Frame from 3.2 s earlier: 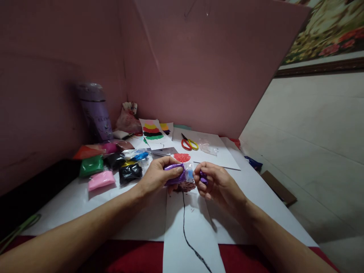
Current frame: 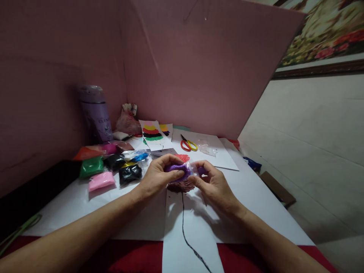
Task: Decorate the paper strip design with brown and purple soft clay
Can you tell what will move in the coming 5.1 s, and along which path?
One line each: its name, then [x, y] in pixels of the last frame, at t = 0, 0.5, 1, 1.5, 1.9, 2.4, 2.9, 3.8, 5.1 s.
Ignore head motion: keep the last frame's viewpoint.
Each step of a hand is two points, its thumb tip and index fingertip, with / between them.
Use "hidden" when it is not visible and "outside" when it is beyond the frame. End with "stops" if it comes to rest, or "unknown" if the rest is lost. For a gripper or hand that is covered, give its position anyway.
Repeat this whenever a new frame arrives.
clear bag of purple clay: [179, 172] [181, 180] [181, 180] [181, 176] [182, 176] [182, 178] [181, 182] [180, 179] [179, 183]
left hand: [186, 171]/[182, 165] [192, 175]/[187, 173] [193, 174]/[190, 171] [196, 181]/[193, 179] [196, 185]/[194, 180] [195, 187]/[192, 185] [194, 190]/[190, 191] [193, 182]/[192, 184] [196, 176]/[192, 181]
right hand: [189, 175]/[191, 168] [189, 177]/[189, 175] [191, 175]/[189, 174] [192, 177]/[192, 173] [192, 178]/[194, 173] [193, 179]/[195, 182] [197, 182]/[193, 186] [195, 174]/[189, 182] [192, 173]/[194, 180]

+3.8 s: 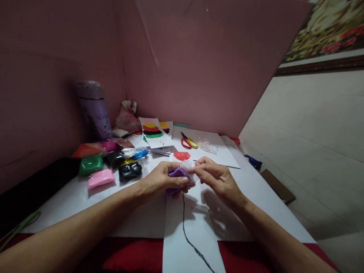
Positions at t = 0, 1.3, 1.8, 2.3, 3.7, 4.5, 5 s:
clear bag of purple clay: [180, 176] [179, 180] [177, 182] [177, 189] [180, 182] [182, 184] [184, 182]
small lump of purple clay: hidden hidden hidden [199, 171] [205, 174] stops
left hand: [193, 180]/[192, 182] [196, 174]/[192, 179] [197, 176]/[190, 186] [197, 178]/[187, 194] [190, 169]/[187, 171] [189, 167]/[186, 172] [195, 177]/[193, 179]
right hand: [195, 171]/[189, 179] [192, 171]/[194, 178] [191, 176]/[184, 172] [201, 178]/[182, 180] [192, 171]/[196, 180] [191, 173]/[195, 179] [193, 172]/[196, 175]

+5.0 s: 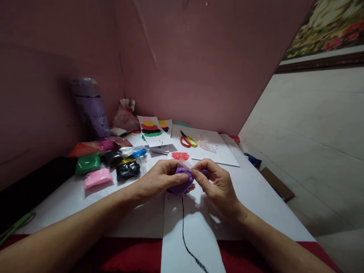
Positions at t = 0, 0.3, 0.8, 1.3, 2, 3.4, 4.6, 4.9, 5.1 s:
left hand: [193, 176]/[191, 178] [194, 178]/[192, 179] [192, 180]/[190, 180] [192, 179]/[190, 179] [191, 181]/[188, 183] [189, 174]/[187, 174] [185, 168]/[181, 170] [184, 164]/[181, 167] [184, 164]/[180, 167]

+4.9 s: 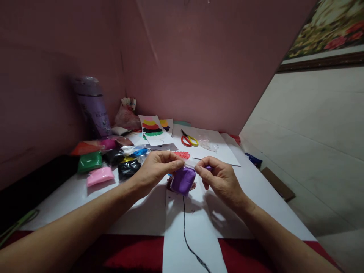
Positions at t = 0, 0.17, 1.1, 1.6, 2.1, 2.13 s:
clear bag of purple clay: [183, 180] [184, 182] [188, 182] [147, 132] [133, 138] [133, 138]
small lump of purple clay: [209, 168] [209, 168] [209, 168] [215, 164] [212, 166] [212, 166]
left hand: [185, 163]/[183, 166] [186, 163]/[182, 166] [189, 167]/[184, 170] [140, 127]/[137, 130] [122, 126]/[117, 123] [123, 126]/[119, 122]
right hand: [195, 167]/[198, 173] [195, 166]/[199, 172] [196, 165]/[199, 172] [201, 157]/[202, 159] [198, 159]/[199, 163] [198, 159]/[199, 163]

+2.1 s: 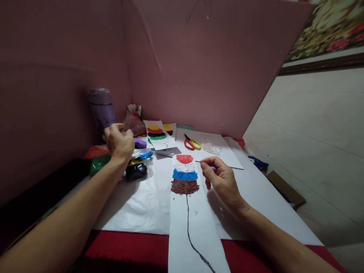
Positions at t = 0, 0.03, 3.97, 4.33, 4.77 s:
right hand: [201, 162]/[202, 165] [201, 162]/[202, 166] [201, 165]/[200, 169] [200, 167]/[198, 172] [200, 171]/[197, 174]

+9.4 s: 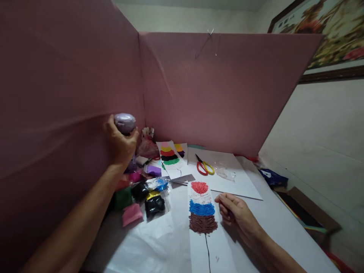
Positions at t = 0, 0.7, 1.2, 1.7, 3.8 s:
round purple thermos lid: [125, 123] [180, 189] [178, 190] [178, 190] hidden
left hand: [137, 130]/[117, 115] [178, 197]/[186, 184] [131, 157]/[114, 150] [139, 150]/[126, 147] unknown
right hand: [219, 192]/[217, 202] [224, 191]/[223, 198] [228, 190]/[227, 205] [231, 192]/[224, 200] [224, 200]/[217, 198]

